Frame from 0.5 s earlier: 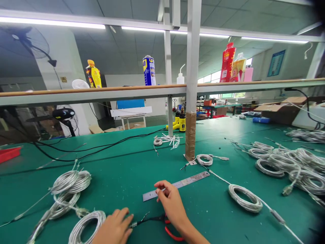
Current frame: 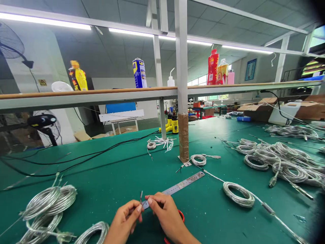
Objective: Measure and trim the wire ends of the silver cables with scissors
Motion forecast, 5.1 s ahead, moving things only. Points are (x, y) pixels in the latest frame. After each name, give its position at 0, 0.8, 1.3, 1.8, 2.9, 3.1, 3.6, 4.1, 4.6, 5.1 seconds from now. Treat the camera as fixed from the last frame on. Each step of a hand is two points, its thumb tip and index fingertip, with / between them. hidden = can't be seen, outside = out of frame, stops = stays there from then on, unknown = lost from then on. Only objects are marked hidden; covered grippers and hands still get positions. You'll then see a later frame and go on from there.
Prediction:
coiled silver cable: (92, 235) (112, 221) (104, 226) (104, 228) stops
left hand: (146, 203)/(144, 214) (149, 202)/(149, 210) (143, 207)/(149, 203) (152, 203)/(152, 213) (149, 202)/(148, 203) (149, 199)/(151, 203) (150, 199)/(152, 205) (148, 198)/(150, 202) (150, 199)/(153, 201) (148, 196)/(149, 201)
right hand: (151, 197)/(146, 209) (148, 206)/(147, 203) (148, 199)/(150, 202) (150, 201)/(148, 206) (146, 196)/(146, 199) (148, 197)/(147, 199) (149, 194)/(149, 201) (160, 181)/(160, 186) (150, 196)/(149, 201) (162, 189)/(164, 193)

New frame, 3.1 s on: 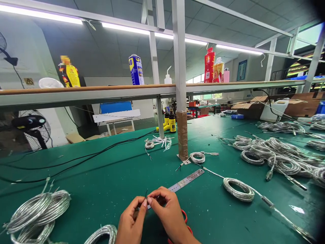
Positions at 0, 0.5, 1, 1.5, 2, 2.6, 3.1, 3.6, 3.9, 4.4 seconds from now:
red-handled scissors: (185, 220) (185, 220) (185, 220) (185, 220) (185, 220) (165, 200) (158, 209) stops
left hand: (151, 200)/(152, 204) (152, 200)/(154, 205) (149, 199)/(151, 203) (151, 199)/(154, 201) (149, 196)/(150, 202) (147, 195)/(149, 202) (143, 193)/(145, 197) (144, 193)/(145, 199) stops
right hand: (149, 197)/(147, 200) (150, 194)/(150, 201) (161, 180)/(161, 185) (151, 196)/(150, 201) (164, 189)/(165, 192) (172, 202)/(169, 201) (148, 211)/(162, 209) (145, 215)/(164, 214) (145, 213)/(164, 214) (147, 208)/(164, 216)

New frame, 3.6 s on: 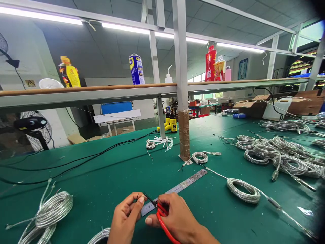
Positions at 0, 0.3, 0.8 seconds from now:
right hand: (148, 218)/(167, 217) (148, 216)/(167, 217) (150, 211)/(167, 218)

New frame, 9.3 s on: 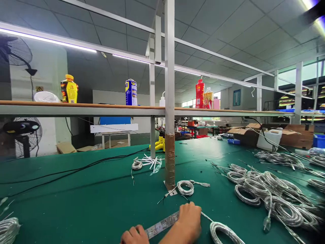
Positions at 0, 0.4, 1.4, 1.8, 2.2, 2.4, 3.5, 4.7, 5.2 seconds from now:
coiled silver cable: (226, 235) (223, 232) (77, 216) outside outside outside outside outside outside
left hand: (199, 219)/(200, 216) (203, 213)/(205, 208) (81, 215)/(90, 205) unknown

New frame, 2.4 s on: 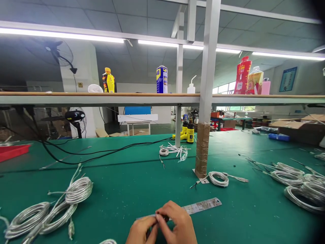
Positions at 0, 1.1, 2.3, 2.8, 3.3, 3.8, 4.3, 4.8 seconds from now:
right hand: (159, 212)/(155, 215) (147, 222)/(149, 231) (162, 207)/(165, 216) (163, 205)/(160, 213) (161, 208)/(158, 211) (161, 207)/(158, 212) (161, 208)/(159, 215) (159, 210)/(157, 212)

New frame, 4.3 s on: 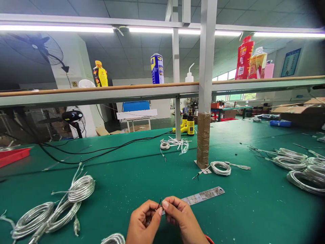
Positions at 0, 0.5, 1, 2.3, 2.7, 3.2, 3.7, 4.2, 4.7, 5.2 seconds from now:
red-handled scissors: (210, 240) (210, 240) (210, 240) (210, 240) (210, 240) (210, 240) (187, 235) (172, 211) (171, 216) (171, 217)
left hand: (164, 207)/(163, 217) (161, 202)/(160, 211) (163, 207)/(164, 213) (162, 204)/(162, 212) (162, 204)/(162, 212) (160, 198)/(161, 203) (153, 193)/(155, 196) (154, 194)/(156, 198) (157, 195)/(158, 202) (157, 196)/(158, 203)
right hand: (163, 201)/(162, 208) (162, 204)/(160, 206) (162, 203)/(161, 206) (176, 187)/(175, 194) (162, 201)/(161, 203) (173, 206)/(176, 211) (190, 233)/(191, 243) (166, 213)/(173, 217) (160, 221)/(177, 224) (160, 218)/(179, 226)

